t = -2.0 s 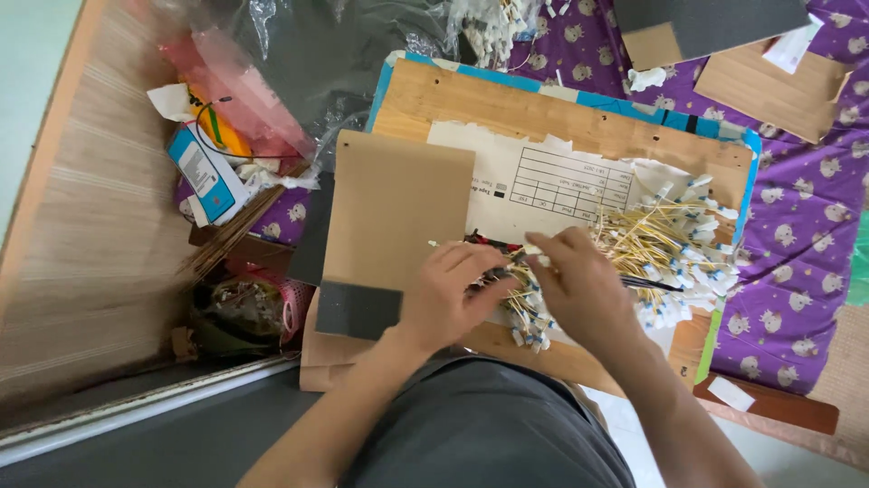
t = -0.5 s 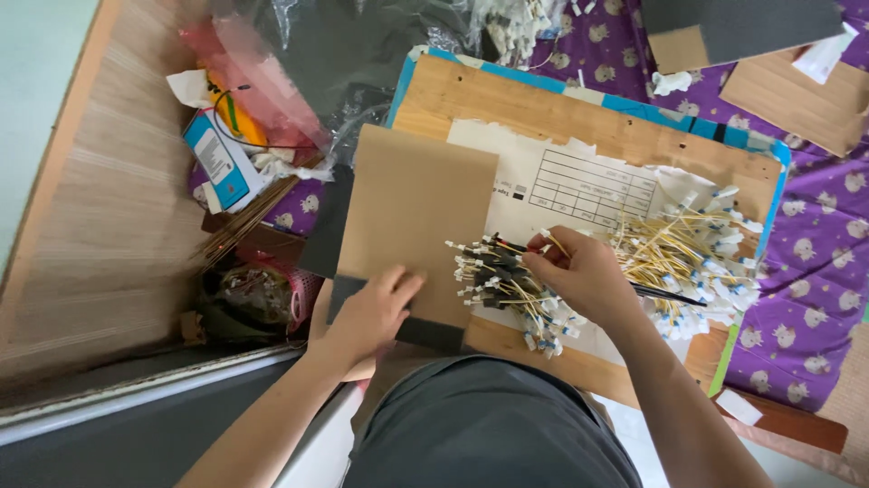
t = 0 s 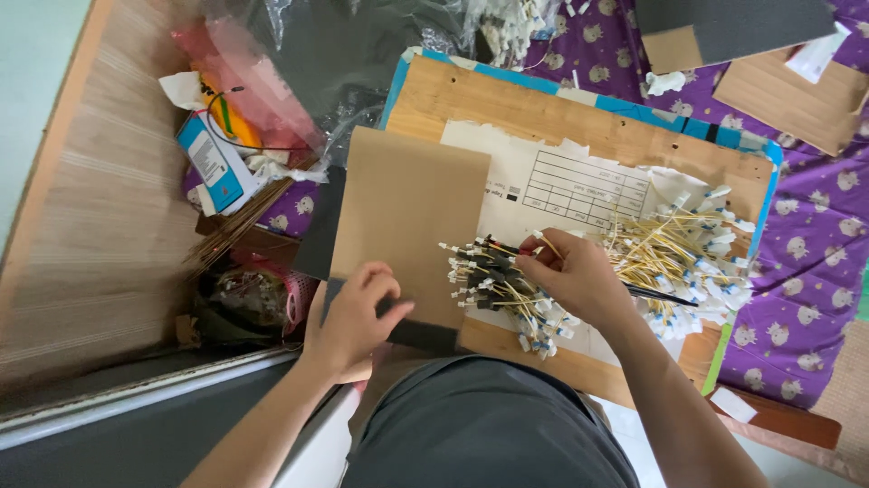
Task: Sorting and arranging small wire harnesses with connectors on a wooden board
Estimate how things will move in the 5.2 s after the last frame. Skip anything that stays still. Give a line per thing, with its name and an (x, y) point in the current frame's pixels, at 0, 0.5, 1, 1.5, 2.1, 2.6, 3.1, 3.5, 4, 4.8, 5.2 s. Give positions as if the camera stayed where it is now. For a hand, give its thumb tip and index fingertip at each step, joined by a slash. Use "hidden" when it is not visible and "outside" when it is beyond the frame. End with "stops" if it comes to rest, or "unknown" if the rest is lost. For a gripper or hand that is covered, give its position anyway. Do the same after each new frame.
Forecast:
yellow wire harness with white connectors: (550, 245) (548, 249) (543, 253) (530, 265) (530, 266) (511, 280) hidden hidden hidden hidden hidden
left hand: (411, 304)/(393, 300) (506, 267)/(497, 264) (513, 256)/(497, 260) (464, 229)/(518, 258) (472, 232)/(495, 226) (511, 283)/(508, 266) (494, 242)/(492, 236) (414, 282)/(417, 266) (386, 312)/(372, 298) (508, 260)/(491, 269) (504, 253)/(493, 280)
right hand: (520, 264)/(523, 255) (523, 264)/(524, 255) (521, 269)/(520, 252) (529, 274)/(531, 263) (532, 274)/(532, 262) (552, 261)/(545, 287) (503, 253)/(500, 232) (522, 258)/(514, 231) (521, 264)/(517, 242) (524, 264)/(515, 248) (527, 255)/(528, 251)

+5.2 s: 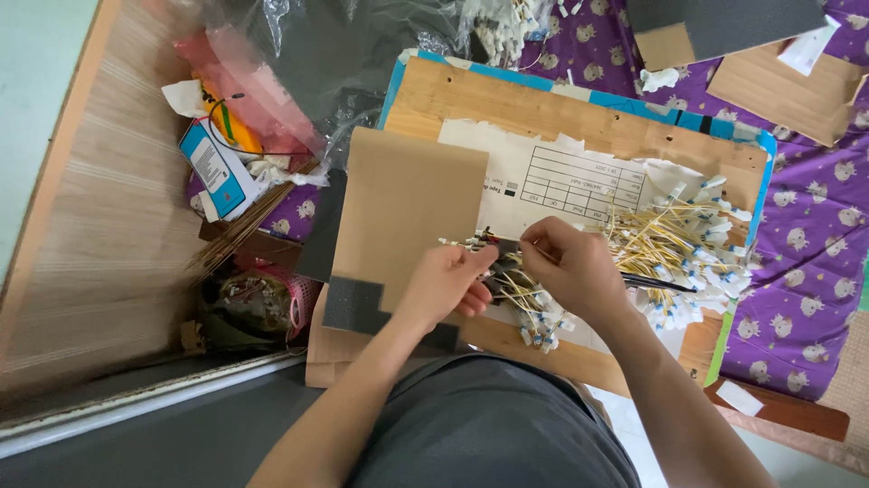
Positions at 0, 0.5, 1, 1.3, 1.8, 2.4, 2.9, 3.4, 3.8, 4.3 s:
small gray foam pad: (504, 252) (510, 263) (516, 254) (511, 269) hidden hidden hidden hidden hidden hidden
yellow wire harness with white connectors: (517, 251) (523, 256) (530, 257) (530, 269) (529, 270) hidden hidden hidden hidden hidden
yellow wire harness with white connectors: hidden hidden hidden hidden hidden hidden (635, 180) (647, 187) (618, 203) (537, 242)
left hand: (501, 247)/(491, 275) (515, 272)/(506, 229) (507, 274)/(494, 200) (514, 285)/(499, 205) (517, 268)/(525, 265) (386, 290)/(385, 258) (369, 309)/(381, 283) (372, 312)/(368, 306) (388, 294)/(366, 295) (465, 278)/(461, 262)
right hand: (525, 248)/(526, 245) (533, 265)/(529, 261) (539, 261)/(535, 269) (530, 270)/(527, 276) (676, 240)/(659, 221) (649, 228)/(625, 217) (647, 198)/(637, 185) (649, 206)/(647, 189) (591, 219)/(580, 219) (520, 251)/(515, 242)

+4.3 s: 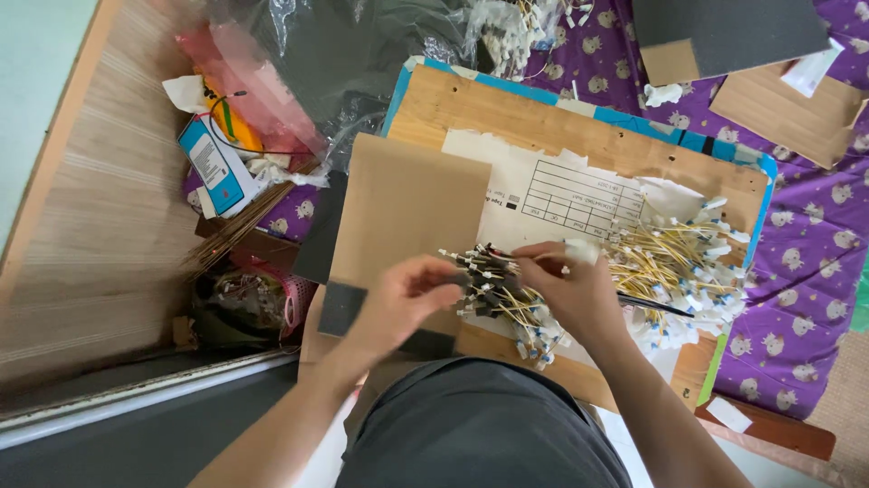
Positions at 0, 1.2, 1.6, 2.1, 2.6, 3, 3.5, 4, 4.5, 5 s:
small gray foam pad: (454, 282) (502, 273) (498, 276) (502, 257) (503, 278) (505, 273) (512, 296) hidden hidden hidden
yellow wire harness with white connectors: (538, 258) (547, 280) (540, 275) (548, 279) (555, 287) (556, 288) (564, 295) (537, 297) hidden hidden
left hand: (465, 291)/(460, 274) (514, 261)/(483, 267) (493, 265)/(490, 295) (477, 241)/(517, 263) (517, 301)/(505, 247) (483, 260)/(498, 230) (520, 311)/(538, 271) (526, 302)/(539, 296) (509, 267)/(512, 259) (370, 303)/(377, 278)
right hand: (520, 266)/(516, 257) (531, 274)/(537, 275) (531, 270)/(537, 274) (532, 272)/(550, 277) (537, 279)/(551, 283) (536, 281)/(553, 286) (542, 293)/(556, 296) (652, 309)/(649, 272) (520, 281)/(513, 235) (527, 274)/(525, 252)

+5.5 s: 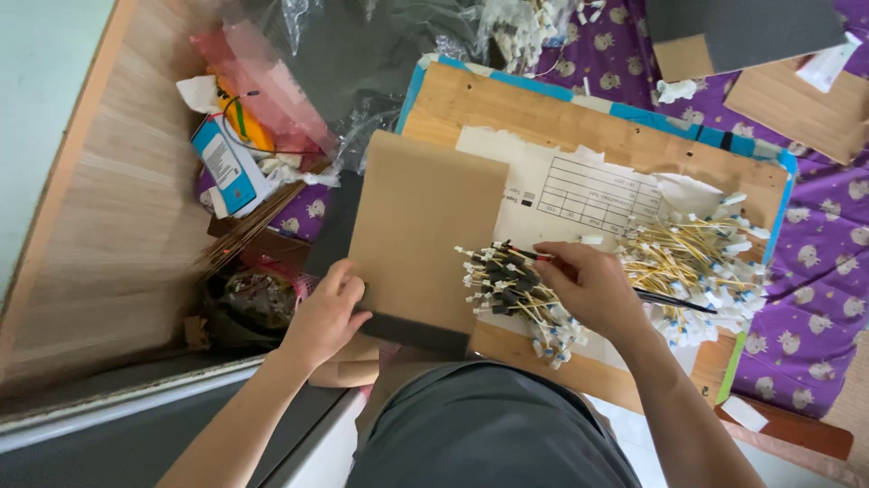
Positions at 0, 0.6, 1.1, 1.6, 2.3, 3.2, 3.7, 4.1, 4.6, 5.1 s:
small gray foam pad: hidden (521, 270) (521, 274) (531, 267) (541, 278) hidden hidden hidden hidden hidden
yellow wire harness with white connectors: (535, 256) (538, 258) (539, 260) (544, 281) (556, 287) (549, 286) hidden hidden hidden hidden
bunch of yellow wire harnesses: hidden hidden hidden hidden hidden (696, 239) (691, 234) (700, 228) (752, 226) (808, 249)
left hand: (370, 312)/(358, 298) (516, 277)/(508, 273) (524, 260)/(506, 269) (484, 248)/(533, 263) (535, 279)/(527, 250) (542, 295)/(550, 288) (523, 283)/(528, 278) (574, 276)/(581, 274) (619, 249)/(622, 247) (582, 227)/(589, 229)
right hand: (540, 268)/(535, 250) (539, 269)/(532, 255) (541, 276)/(530, 255) (554, 286)/(550, 285) (565, 295)/(564, 299) (722, 248)/(710, 232) (690, 235)/(689, 234) (717, 214)/(700, 229) (769, 191)/(760, 202) (834, 207)/(778, 217)

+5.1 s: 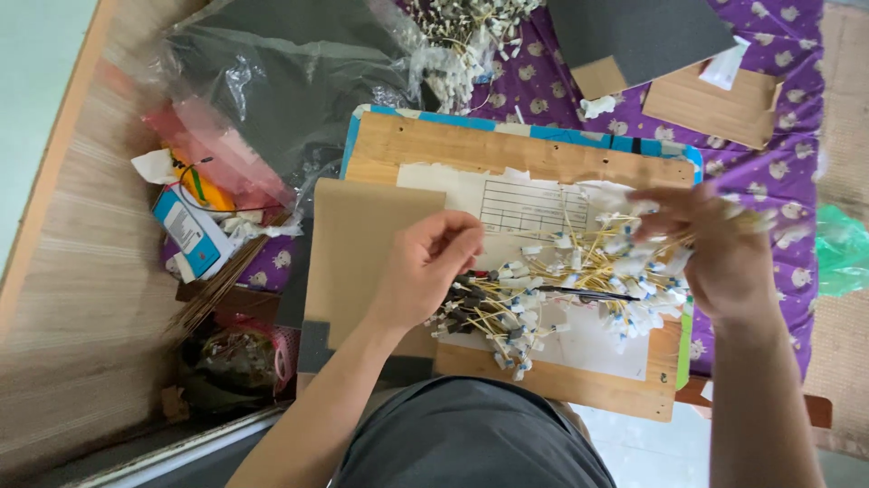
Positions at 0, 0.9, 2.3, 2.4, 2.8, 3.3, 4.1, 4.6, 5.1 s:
bunch of yellow wire harnesses: (679, 228) (489, 272) (491, 264) (491, 264) (492, 266) (515, 270) (509, 269) (531, 256) (483, 270)
left hand: (480, 238)/(489, 239) (379, 277)/(385, 274) (454, 292)/(449, 293) (454, 289)/(449, 291) (456, 271)/(450, 287) (440, 274)/(465, 272) (464, 305)/(457, 258) (475, 292)/(462, 262) (429, 259)/(428, 259)
right hand: (689, 190)/(651, 205) (475, 286)/(459, 269) (462, 278)/(456, 268) (460, 276)/(455, 265) (470, 282)/(468, 266) (472, 284)/(477, 277) (470, 291)/(473, 297) (530, 262)/(513, 248) (460, 279)/(462, 267)

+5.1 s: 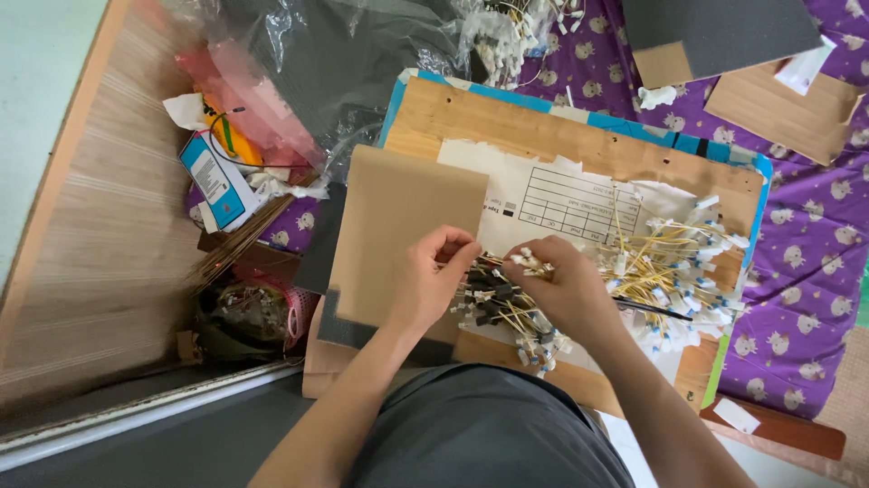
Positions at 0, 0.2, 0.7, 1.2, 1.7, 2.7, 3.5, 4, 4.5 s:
small gray foam pad: hidden hidden hidden hidden hidden (476, 281) (497, 279) (506, 269) (510, 291)
bunch of yellow wire harnesses: (532, 264) (536, 270) (534, 275) (533, 274) (532, 275) (538, 269) (538, 281) (569, 276) (569, 282)
left hand: (477, 246)/(475, 246) (443, 254)/(447, 251) (331, 322)/(335, 296) (335, 334)/(321, 327) (332, 330)/(317, 323) (472, 287)/(468, 281) (505, 266)/(493, 277) (489, 258)/(514, 281) (508, 292)/(510, 272)
right hand: (507, 271)/(510, 259) (515, 280)/(524, 260) (510, 278)/(514, 266) (510, 277)/(514, 267) (509, 280)/(513, 267) (521, 279)/(514, 255) (516, 280)/(515, 261) (532, 262)/(532, 258) (530, 280)/(533, 269)

